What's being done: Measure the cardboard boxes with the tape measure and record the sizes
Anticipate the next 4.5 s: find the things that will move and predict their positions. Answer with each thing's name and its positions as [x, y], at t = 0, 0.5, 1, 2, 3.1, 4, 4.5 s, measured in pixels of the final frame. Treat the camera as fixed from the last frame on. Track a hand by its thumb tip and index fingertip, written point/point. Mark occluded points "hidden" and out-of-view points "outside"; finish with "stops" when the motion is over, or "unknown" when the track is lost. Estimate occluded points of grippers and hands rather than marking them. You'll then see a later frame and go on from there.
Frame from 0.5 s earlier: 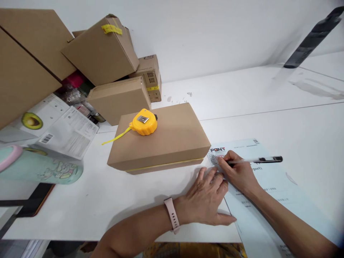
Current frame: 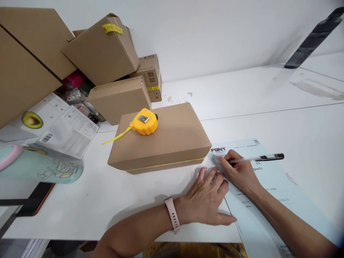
yellow tape measure: [145, 123] [145, 123] [145, 123] [145, 123] outside [76, 144] [104, 130]
black and clear pen: [254, 158] [252, 158] [252, 158] [231, 170] [245, 197] stops
left hand: [240, 224]/[228, 186] [240, 224]/[227, 185] [240, 224]/[228, 184] [240, 214]/[232, 190] outside [54, 138]/[73, 139] [87, 125]/[101, 127]
right hand: [218, 157]/[228, 165] [218, 157]/[227, 164] [219, 157]/[228, 165] [238, 157]/[221, 146] [237, 162]/[225, 169] [215, 120]/[221, 132] [191, 120]/[193, 119]

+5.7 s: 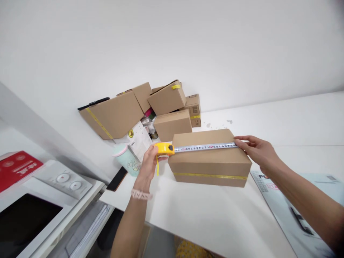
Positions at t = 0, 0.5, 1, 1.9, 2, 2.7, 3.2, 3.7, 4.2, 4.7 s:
yellow tape measure: [164, 149] [206, 211] [221, 183] [230, 205] [231, 206] [217, 207] [211, 209] [155, 194] [152, 177] [191, 208]
left hand: [160, 145]/[163, 144] [209, 228]/[204, 188] [225, 183]/[223, 174] [240, 214]/[230, 189] [242, 214]/[231, 190] [223, 211]/[222, 190] [215, 218]/[215, 189] [159, 193]/[154, 183] [153, 178]/[156, 166] [198, 229]/[191, 187]
right hand: [233, 140]/[234, 140] [220, 132]/[223, 135] [188, 133]/[189, 132] [199, 135]/[203, 139] [199, 136]/[203, 139] [201, 136]/[205, 139] [198, 131]/[204, 139] [219, 120]/[215, 124] [245, 135]/[234, 131] [227, 124]/[230, 132]

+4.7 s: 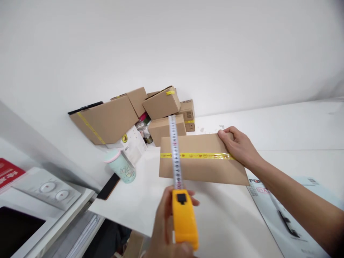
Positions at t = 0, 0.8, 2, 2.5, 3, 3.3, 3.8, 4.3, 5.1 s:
yellow tape measure: [184, 217] [215, 221] hidden hidden hidden [178, 170] [182, 151] stops
long cardboard box with yellow tape: [203, 158] [199, 155] [194, 170] [183, 163] stops
black and clear pen: [279, 210] [279, 210] [279, 210] [279, 210] [279, 210] [286, 203] [329, 186] [294, 182] [282, 177]
left hand: [189, 240]/[183, 195] [227, 250]/[214, 200] unknown
right hand: [218, 131]/[221, 138] [219, 133]/[201, 128] [220, 150]/[207, 144] [274, 172]/[251, 158] [279, 240]/[269, 235] [265, 187]/[273, 190] [292, 179]/[283, 176] [262, 179]/[262, 187] [260, 187]/[266, 193]

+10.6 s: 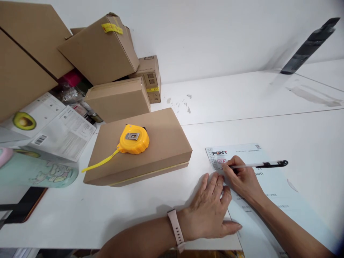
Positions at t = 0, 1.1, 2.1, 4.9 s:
yellow tape measure: [134, 139] [134, 139] [140, 139] [97, 150]
black and clear pen: [255, 166] [243, 175] [247, 208] [247, 208]
left hand: [246, 230]/[228, 188] [245, 230]/[228, 188] [150, 160]/[136, 138] [53, 151]/[82, 149]
right hand: [222, 163]/[229, 170] [236, 163]/[221, 153] [230, 157]/[218, 151] [198, 133]/[205, 146]

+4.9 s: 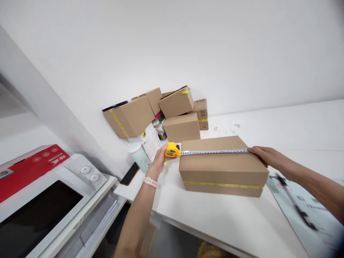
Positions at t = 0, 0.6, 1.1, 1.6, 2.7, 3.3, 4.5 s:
yellow tape measure: [173, 150] [226, 192] [251, 225] [245, 225] [239, 201] [209, 196] [168, 173]
long cardboard box with yellow tape: [223, 166] [223, 166] [223, 166] [223, 166] [223, 166] [223, 166] [252, 178]
left hand: [168, 142]/[173, 145] [233, 198]/[241, 195] unknown
right hand: [249, 148]/[256, 159] [211, 133]/[213, 139] [213, 138]/[211, 141] [214, 139]/[212, 141] [214, 138]/[213, 141] [228, 125]/[222, 127] unknown

